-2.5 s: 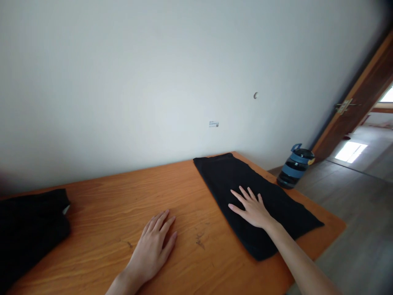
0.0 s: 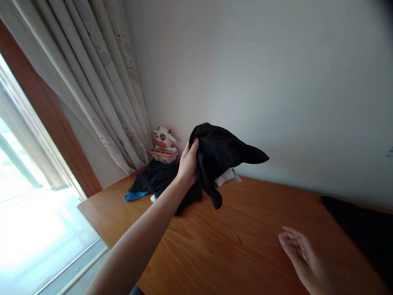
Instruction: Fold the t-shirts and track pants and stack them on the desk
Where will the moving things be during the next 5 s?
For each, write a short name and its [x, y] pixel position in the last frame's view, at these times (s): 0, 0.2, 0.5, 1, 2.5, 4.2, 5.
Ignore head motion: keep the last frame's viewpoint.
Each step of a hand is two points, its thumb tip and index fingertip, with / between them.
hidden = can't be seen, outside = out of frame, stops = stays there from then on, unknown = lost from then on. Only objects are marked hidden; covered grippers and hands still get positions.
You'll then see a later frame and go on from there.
black t-shirt with white trim and red logo: [220, 157] [257, 214] [262, 237] [251, 220] [261, 248] [269, 250] [243, 251]
right hand: [282, 240]/[283, 231] [286, 240]/[287, 226] [285, 241]/[287, 228] [321, 246]/[312, 236] unknown

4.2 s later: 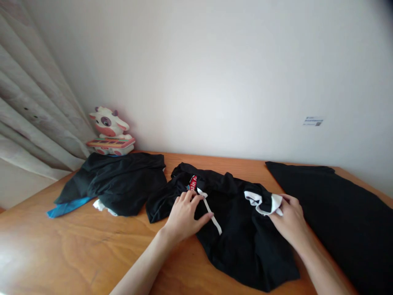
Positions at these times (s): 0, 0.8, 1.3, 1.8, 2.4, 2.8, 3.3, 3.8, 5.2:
black t-shirt with white trim and red logo: [230, 221] [208, 230] [218, 225] [216, 221] [216, 223] [220, 230] [220, 231] [220, 231] [220, 224]
left hand: [209, 212]/[203, 199] [176, 206]/[188, 204] [188, 195]/[183, 189] [179, 192]/[180, 189] [185, 196]/[188, 193] [187, 197]/[185, 203] [142, 178]/[144, 180] [143, 182]/[132, 173] [193, 185]/[196, 182]
right hand: [267, 205]/[268, 200] [226, 189]/[225, 189] [283, 214]/[292, 201] [264, 205]/[264, 200] [267, 206]/[268, 210] [294, 219]/[292, 218] [311, 225]/[322, 214] [327, 208]/[362, 200] [239, 184]/[239, 176]

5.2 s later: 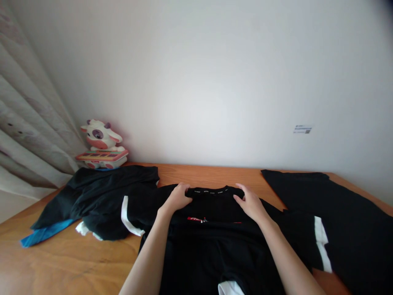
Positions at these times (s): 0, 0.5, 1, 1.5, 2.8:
black t-shirt with white trim and red logo: [218, 242] [220, 242] [220, 234] [217, 232] [217, 235]
left hand: [188, 198]/[191, 196] [184, 191]/[185, 192] [191, 180]/[189, 169] [206, 198]/[194, 188] [211, 242]/[208, 231]
right hand: [236, 196]/[235, 187] [243, 194]/[246, 193] [239, 188]/[243, 174] [228, 201]/[234, 193] [235, 199]/[239, 204]

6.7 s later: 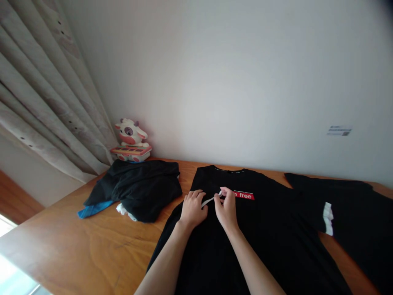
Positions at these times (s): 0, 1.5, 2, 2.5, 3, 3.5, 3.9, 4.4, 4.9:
left hand: [202, 204]/[207, 194] [202, 194]/[204, 192] [213, 181]/[209, 174] [211, 187]/[211, 183] [217, 192]/[216, 186] [219, 193]/[218, 186] [219, 193]/[218, 187] [219, 194]/[218, 187] [224, 194]/[225, 190]
right hand: [217, 193]/[221, 188] [209, 203]/[213, 194] [209, 203]/[213, 191] [218, 198]/[216, 188] [223, 191]/[222, 186] [313, 202]/[328, 195] [310, 202]/[341, 213] [289, 194]/[290, 186] [286, 199]/[281, 197]

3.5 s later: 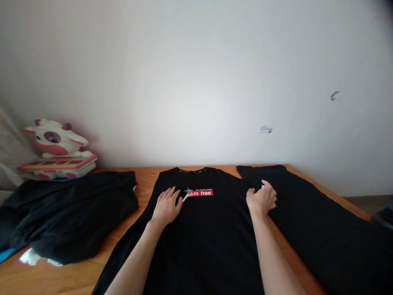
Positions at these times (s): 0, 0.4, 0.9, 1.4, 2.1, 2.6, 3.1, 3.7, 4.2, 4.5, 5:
left hand: [180, 198]/[179, 190] [180, 198]/[179, 191] [180, 199]/[179, 191] [184, 198]/[186, 194] [203, 192]/[204, 190] [206, 194]/[209, 191] [211, 198]/[210, 192] [210, 197]/[205, 190] [206, 198]/[206, 196] [202, 190]/[205, 187] [203, 193]/[206, 189]
right hand: [253, 188]/[262, 181] [252, 189]/[271, 192] [237, 186]/[238, 178] [236, 190]/[233, 189] [251, 209]/[245, 206] [231, 192]/[224, 189] [210, 183]/[213, 177] [218, 180]/[217, 178] [224, 209]/[223, 210] [223, 214]/[222, 209] [238, 214]/[227, 209]

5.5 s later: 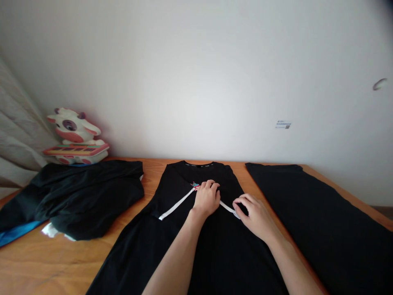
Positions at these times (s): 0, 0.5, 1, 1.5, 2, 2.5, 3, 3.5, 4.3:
left hand: [217, 190]/[220, 186] [210, 188]/[212, 186] [222, 182]/[219, 178] [229, 175]/[231, 173] [228, 174]/[230, 166] [218, 178]/[217, 172] [242, 186]/[234, 176] [230, 195]/[229, 184] [176, 215]/[174, 199]
right hand: [235, 203]/[234, 204] [238, 216]/[231, 209] [242, 213]/[232, 207] [241, 211]/[229, 203] [239, 209]/[231, 204] [238, 208]/[230, 204] [241, 204]/[239, 202] [241, 202]/[237, 200] [224, 208]/[223, 196]

